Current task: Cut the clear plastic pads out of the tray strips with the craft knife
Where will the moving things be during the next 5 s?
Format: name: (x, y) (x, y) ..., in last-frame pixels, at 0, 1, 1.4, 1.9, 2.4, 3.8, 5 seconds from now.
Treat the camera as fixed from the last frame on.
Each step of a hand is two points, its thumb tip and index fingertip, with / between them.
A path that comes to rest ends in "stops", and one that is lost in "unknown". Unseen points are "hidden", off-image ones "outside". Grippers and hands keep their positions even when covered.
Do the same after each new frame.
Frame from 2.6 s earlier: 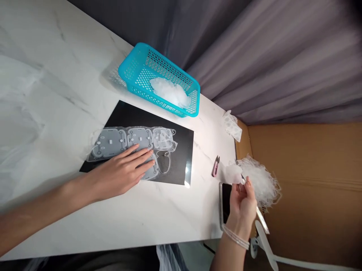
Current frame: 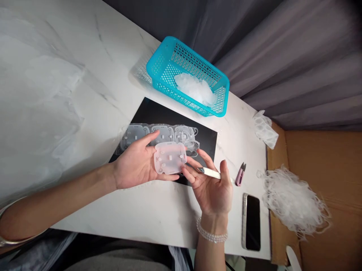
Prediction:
white craft knife: (213, 174) (233, 140) (252, 127) (271, 157) (225, 144) (175, 161) (245, 246)
clear plastic tray strip: (158, 143) (158, 143) (158, 143) (158, 143) (158, 143) (158, 143) (163, 153)
clear plastic pad: (170, 158) (181, 137) hidden hidden hidden hidden hidden
clear plastic pad: (184, 135) (184, 135) (184, 135) (184, 135) (184, 135) (184, 135) (177, 154)
left hand: (162, 129)/(186, 148) (156, 126)/(177, 135) (166, 150)/(175, 141) (170, 154)/(177, 140) (170, 154)/(177, 140) (168, 154)/(172, 138) (185, 131)/(190, 138)
right hand: (226, 157)/(200, 151) (237, 119)/(212, 122) (264, 104)/(229, 103) (280, 141)/(251, 136) (228, 128)/(210, 128) (174, 141)/(168, 132) (214, 197)/(176, 157)

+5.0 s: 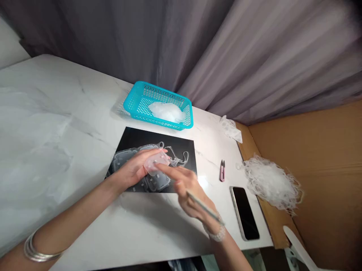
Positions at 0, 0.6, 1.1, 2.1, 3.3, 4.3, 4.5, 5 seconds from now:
white craft knife: (204, 207) (187, 157) (195, 150) (193, 153) (189, 156) stops
clear plastic pad: (157, 163) (156, 156) (150, 148) (155, 153) (153, 154) (157, 156) stops
left hand: (162, 145)/(169, 150) (164, 153)/(165, 149) (150, 138)/(150, 134) (149, 142)/(156, 139) (149, 141)/(160, 139) (157, 150)/(159, 145) stops
right hand: (177, 180)/(154, 165) (166, 152)/(179, 153) (187, 142)/(193, 146) (167, 146)/(182, 148) stops

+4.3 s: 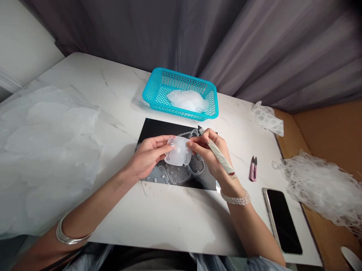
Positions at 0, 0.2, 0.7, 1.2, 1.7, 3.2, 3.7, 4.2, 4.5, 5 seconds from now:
white craft knife: (217, 153) (217, 153) (218, 154) (231, 155) (211, 160) (230, 162) (214, 164) (213, 162) (229, 154) (226, 153)
clear plastic pad: (178, 151) (179, 152) (177, 150) (174, 148) (177, 153) (183, 162) (182, 159) (183, 158) (184, 155) (180, 151)
left hand: (177, 144)/(179, 138) (178, 146)/(179, 139) (177, 144)/(178, 138) (173, 139)/(184, 138) (177, 143)/(187, 143) (180, 149)/(174, 167) (183, 149)/(181, 162) (183, 148)/(185, 156) (180, 145)/(183, 154) (182, 146)/(185, 146)
right hand: (188, 143)/(206, 144) (187, 142)/(207, 144) (188, 142)/(208, 143) (199, 136)/(217, 146) (179, 148)/(199, 149) (186, 155)/(211, 152) (185, 145)/(200, 152) (184, 140)/(202, 150) (200, 135)/(214, 144) (195, 141)/(212, 145)

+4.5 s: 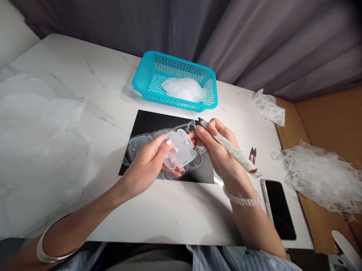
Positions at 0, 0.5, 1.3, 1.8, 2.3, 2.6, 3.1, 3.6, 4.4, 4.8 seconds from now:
white craft knife: (229, 148) (225, 146) (219, 146) (216, 145) (222, 139) (231, 151) (263, 218) (228, 165) (237, 174) (246, 180)
clear plastic pad: (179, 149) (174, 145) (174, 147) (172, 147) (173, 137) (168, 129) (185, 145) (182, 145) (189, 160) (191, 166)
left hand: (175, 139)/(178, 148) (176, 140)/(180, 139) (178, 141)/(181, 142) (178, 144)/(180, 145) (167, 136)/(174, 129) (164, 131)/(168, 118) (182, 152)/(186, 148) (179, 145)/(178, 146) (185, 156)/(183, 159) (187, 159)/(184, 165)
right hand: (196, 126)/(212, 136) (191, 134)/(210, 137) (185, 137)/(205, 138) (184, 137)/(203, 138) (197, 127)/(208, 133) (208, 129)/(215, 138) (252, 190)/(238, 186) (207, 148)/(219, 152) (204, 162)/(221, 163) (206, 166)/(224, 167)

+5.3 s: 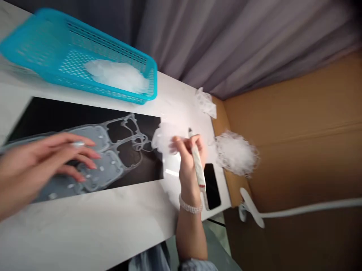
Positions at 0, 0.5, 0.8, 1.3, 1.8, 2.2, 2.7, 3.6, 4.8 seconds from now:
white craft knife: (197, 162) (240, 164) (159, 157) (180, 140) (155, 146) (137, 149) (132, 158) (133, 164) (156, 180)
clear plastic tray strip: (85, 160) (85, 160) (86, 162) (125, 154) (120, 155) (113, 156) (113, 156) (113, 156) (100, 164)
clear plastic pad: (167, 139) (237, 151) stops
clear plastic pad: (90, 139) (90, 139) (90, 139) (90, 139) (90, 139) (90, 139) (90, 139) (90, 139) (94, 129)
right hand: (182, 140)/(193, 151) (240, 151)/(246, 160) (147, 144)/(158, 148) (167, 133)/(182, 130) (134, 130)/(132, 128) (112, 142)/(112, 140) (111, 146)/(107, 146) (113, 150)/(107, 145) (119, 153)/(107, 142)

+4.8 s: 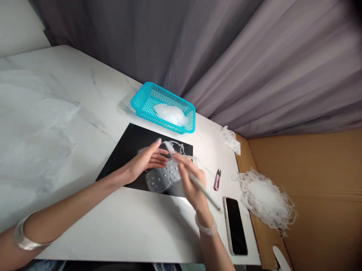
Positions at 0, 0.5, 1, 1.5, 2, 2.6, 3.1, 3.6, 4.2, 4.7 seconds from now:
white craft knife: (203, 190) (187, 155) (198, 155) (198, 155) (202, 154) (203, 160) (211, 155) (219, 152) (209, 186) (187, 193)
clear plastic pad: (169, 148) (160, 155) (149, 142) (154, 151) (157, 152) (167, 145) (151, 157) (147, 147) hidden hidden
left hand: (162, 145)/(169, 157) (167, 157)/(163, 165) (150, 134)/(153, 134) (151, 140)/(161, 140) (150, 141)/(161, 140) (145, 137)/(153, 136) (144, 134)/(162, 140) (154, 139)/(158, 131) (167, 170)/(179, 161) (161, 189)/(173, 180)
right hand: (182, 165)/(172, 157) (171, 145)/(180, 153) (189, 145)/(197, 152) (173, 147)/(185, 151) (175, 148)/(189, 152) (174, 146)/(189, 153) (187, 139)/(198, 150) (208, 133)/(203, 143) (193, 170)/(189, 165) (175, 177)/(168, 174)

